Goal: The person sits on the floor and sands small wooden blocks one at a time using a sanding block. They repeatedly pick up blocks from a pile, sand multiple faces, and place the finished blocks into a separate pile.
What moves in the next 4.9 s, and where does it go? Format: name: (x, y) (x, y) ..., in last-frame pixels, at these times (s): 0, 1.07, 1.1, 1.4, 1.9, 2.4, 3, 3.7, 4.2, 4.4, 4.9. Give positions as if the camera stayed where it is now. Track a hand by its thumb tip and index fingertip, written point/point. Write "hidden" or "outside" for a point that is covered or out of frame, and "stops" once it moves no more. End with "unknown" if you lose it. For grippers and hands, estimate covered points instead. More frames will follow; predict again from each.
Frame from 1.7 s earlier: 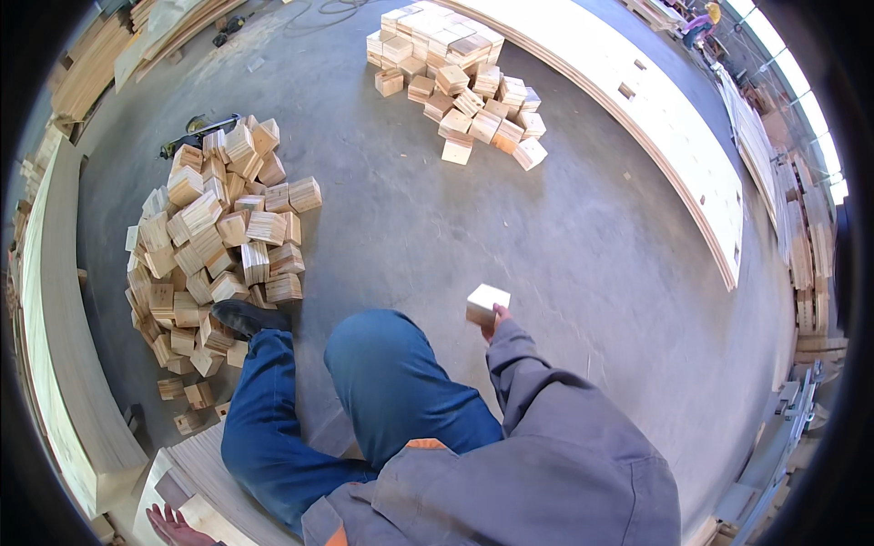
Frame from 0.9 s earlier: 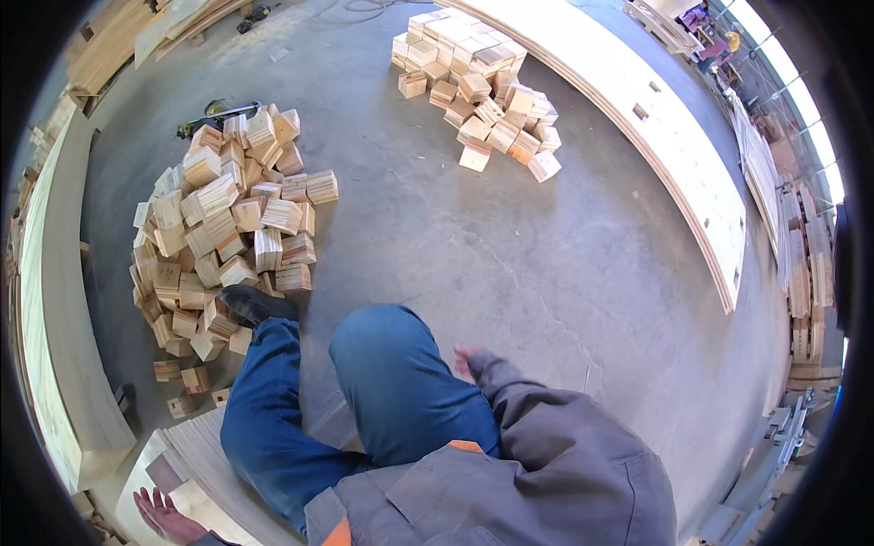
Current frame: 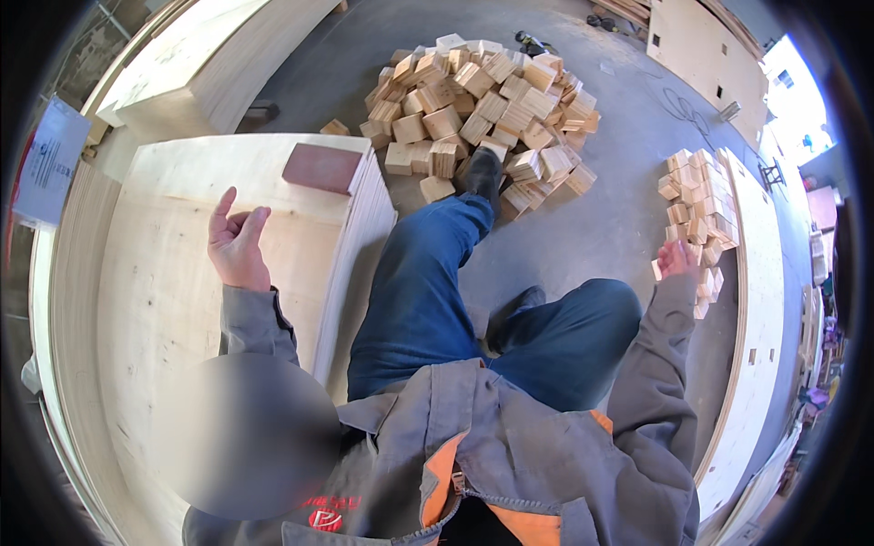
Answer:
layered wooden block with dark knots: (442, 160) (442, 160) (442, 160) (442, 160) (442, 160) (426, 155) (433, 144) (307, 116) (248, 180) (233, 187) (260, 179)
left hand: (259, 210)/(238, 190) (475, 185)/(467, 179) (485, 186)/(477, 186) (562, 184)/(574, 203) (461, 142)/(446, 144) (431, 160)/(395, 147) (431, 134)/(415, 145) (271, 131)/(286, 131) (221, 209)/(245, 196) (209, 220)/(232, 202) (236, 210)/(249, 194)
right hand: (676, 241)/(677, 237) (607, 240)/(631, 217) (606, 241)/(630, 216) (571, 256)/(571, 252) (630, 267)/(639, 253) (605, 277)/(613, 251) (588, 274)/(597, 253) (513, 220)/(525, 190) (374, 200)/(383, 140) (356, 199)/(360, 139) (344, 192)/(342, 146)

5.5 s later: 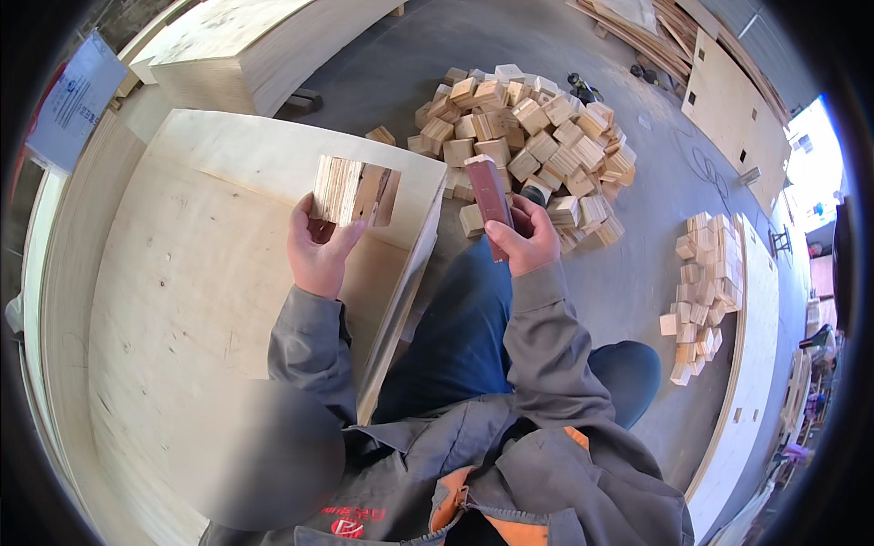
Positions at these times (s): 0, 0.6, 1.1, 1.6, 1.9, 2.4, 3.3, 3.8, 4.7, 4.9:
layered wooden block with dark knots: (355, 192) (386, 188) (388, 196) (390, 183) (386, 178) (393, 184) (400, 183) (398, 184) (399, 179) (390, 189)
reddish-brown sanding block: (490, 205) (498, 208) (491, 211) (495, 211) (485, 208) (415, 183) (419, 197) (409, 158) (404, 205) (377, 182)
left hand: (357, 221)/(322, 193) (392, 220)/(354, 179) (388, 244)/(339, 177) (389, 217)/(355, 150) (397, 212)/(343, 158) (407, 216)/(363, 164) (415, 216)/(368, 170) (416, 214)/(373, 169) (415, 210)/(372, 169) (411, 208)/(371, 169)
right hand: (492, 222)/(511, 196) (499, 225)/(515, 201) (491, 228)/(507, 202) (496, 228)/(514, 203) (484, 232)/(509, 196) (429, 222)/(429, 172) (438, 243)/(435, 187) (420, 194)/(419, 147) (422, 251)/(407, 207) (399, 222)/(381, 181)

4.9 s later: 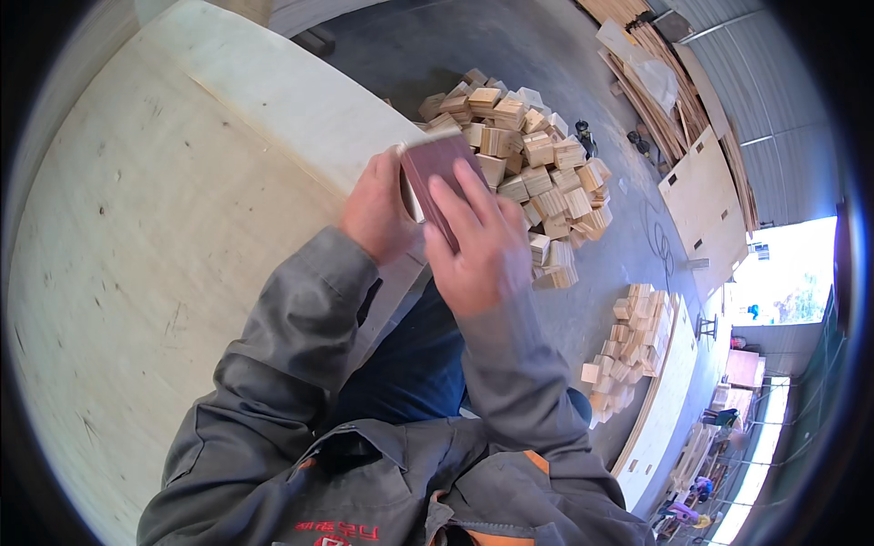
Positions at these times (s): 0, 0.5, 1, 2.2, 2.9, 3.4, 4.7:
layered wooden block with dark knots: (419, 183) (437, 177) (423, 182) (424, 176) (431, 184) (435, 183) (422, 183)
reddish-brown sanding block: (445, 186) (470, 231) (453, 150) (453, 207) (483, 227) (490, 174) (447, 129)
right hand: (436, 231)/(438, 182) (459, 280)/(465, 233) (440, 187)/(442, 143) (441, 255)/(444, 205) (468, 269)/(476, 223) (476, 208)/(489, 167) (442, 165)/(446, 124)

